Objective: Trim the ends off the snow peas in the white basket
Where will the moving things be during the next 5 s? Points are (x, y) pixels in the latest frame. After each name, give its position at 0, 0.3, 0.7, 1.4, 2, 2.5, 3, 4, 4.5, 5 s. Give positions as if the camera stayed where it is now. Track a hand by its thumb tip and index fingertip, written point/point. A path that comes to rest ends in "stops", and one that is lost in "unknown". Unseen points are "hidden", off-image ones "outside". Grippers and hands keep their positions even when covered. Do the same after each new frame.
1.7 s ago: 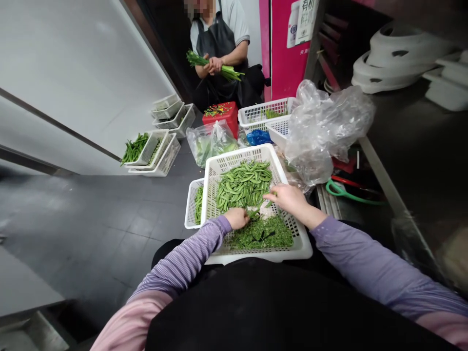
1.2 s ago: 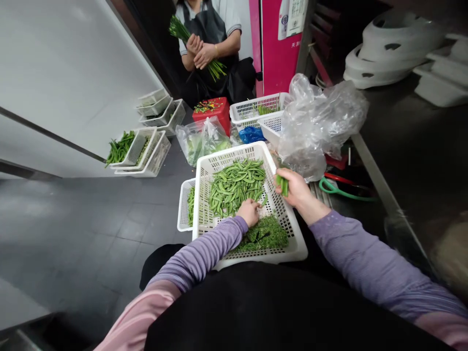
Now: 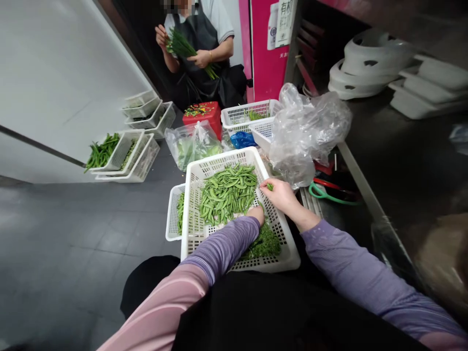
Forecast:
handful of snow peas: (270, 186) (265, 197) (255, 206) (262, 196) (262, 192) (275, 185) (255, 214) (262, 200) (258, 197) (266, 200)
left hand: (266, 214)/(264, 210) (258, 212)/(256, 213) (247, 212)/(246, 215) (247, 228)/(243, 214) (241, 204)/(243, 207) (249, 203)/(247, 203) (247, 219)/(247, 217) (243, 230)/(243, 216) (248, 204)/(250, 207) (249, 223)/(245, 220)
right hand: (262, 187)/(260, 187) (262, 201)/(258, 197) (250, 210)/(249, 211) (250, 199)/(252, 197) (252, 193)/(256, 195) (264, 178)/(262, 178) (252, 220)/(250, 217) (251, 205)/(255, 203) (249, 203)/(250, 203) unknown

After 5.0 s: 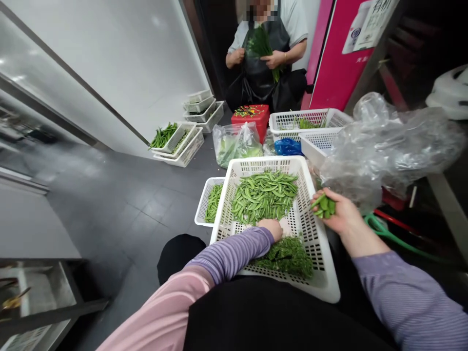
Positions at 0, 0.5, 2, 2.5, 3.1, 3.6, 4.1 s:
handful of snow peas: (312, 214) (320, 219) (305, 215) (299, 219) (343, 203) (293, 218) (294, 234)
left hand: (280, 231)/(276, 228) (277, 229)/(272, 227) (274, 240)/(274, 245) (282, 234)/(278, 239) (278, 231)/(277, 228) (286, 229)/(284, 233) (283, 241)/(283, 247)

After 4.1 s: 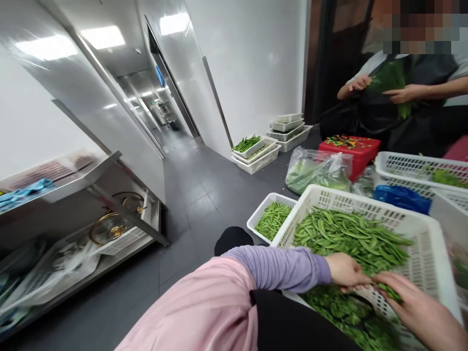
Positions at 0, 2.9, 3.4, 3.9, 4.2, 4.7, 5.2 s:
handful of snow peas: (389, 292) outside outside (395, 283) (412, 288) (392, 284) (410, 280)
right hand: (378, 293)/(371, 282) outside (451, 258)/(453, 262) (378, 269)/(384, 273) (389, 276)/(392, 275) (378, 280)/(374, 273) (387, 270)/(387, 268)

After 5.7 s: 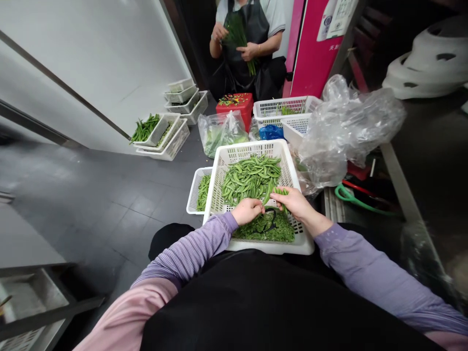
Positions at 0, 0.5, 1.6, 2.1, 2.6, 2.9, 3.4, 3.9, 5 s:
handful of snow peas: (279, 193) (273, 196) (275, 208) (276, 209) (277, 215) (278, 216) (313, 176) (286, 183) (276, 195)
left hand: (262, 207)/(263, 214) (262, 201)/(263, 208) (257, 193)/(261, 198) (266, 216)/(266, 221) (245, 213)/(247, 208) (260, 219)/(259, 220) (258, 224)/(262, 221) (265, 208)/(263, 207) (265, 208)/(265, 205)
right hand: (271, 194)/(271, 192) (266, 198)/(266, 195) (263, 206)/(266, 206) (266, 201)/(269, 202) (264, 213)/(263, 215) (265, 216)/(265, 219) (307, 164)/(307, 167) (279, 187)/(280, 186) (274, 201)/(273, 196)

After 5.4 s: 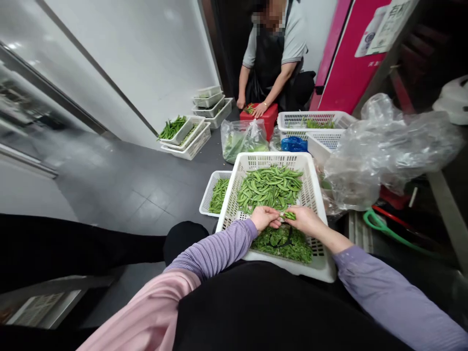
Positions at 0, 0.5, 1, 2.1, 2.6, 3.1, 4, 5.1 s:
handful of snow peas: (290, 215) (303, 207) (301, 207) (307, 210) (301, 209) (312, 201) (295, 211) (310, 219)
left hand: (281, 216)/(281, 215) (272, 232)/(274, 234) (282, 222)/(281, 228) (285, 201)/(288, 201) (287, 206)/(285, 213) (275, 235)/(277, 227) (284, 206)/(284, 209) (268, 234)/(264, 226)
right hand: (286, 218)/(284, 216) (291, 211)/(293, 208) (291, 212)/(290, 206) (296, 198)/(298, 200) (292, 211)/(289, 207) (299, 200)/(298, 195) (291, 203)/(291, 203) (305, 208)/(306, 207)

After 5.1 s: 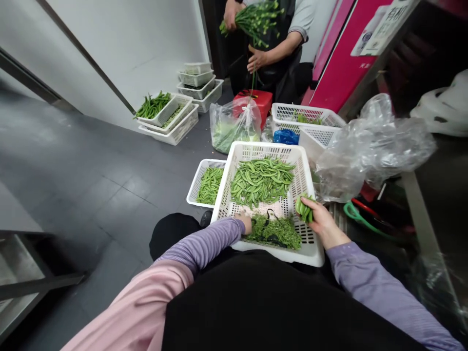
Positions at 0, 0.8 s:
left hand: (262, 223)/(258, 216) (249, 241)/(248, 239)

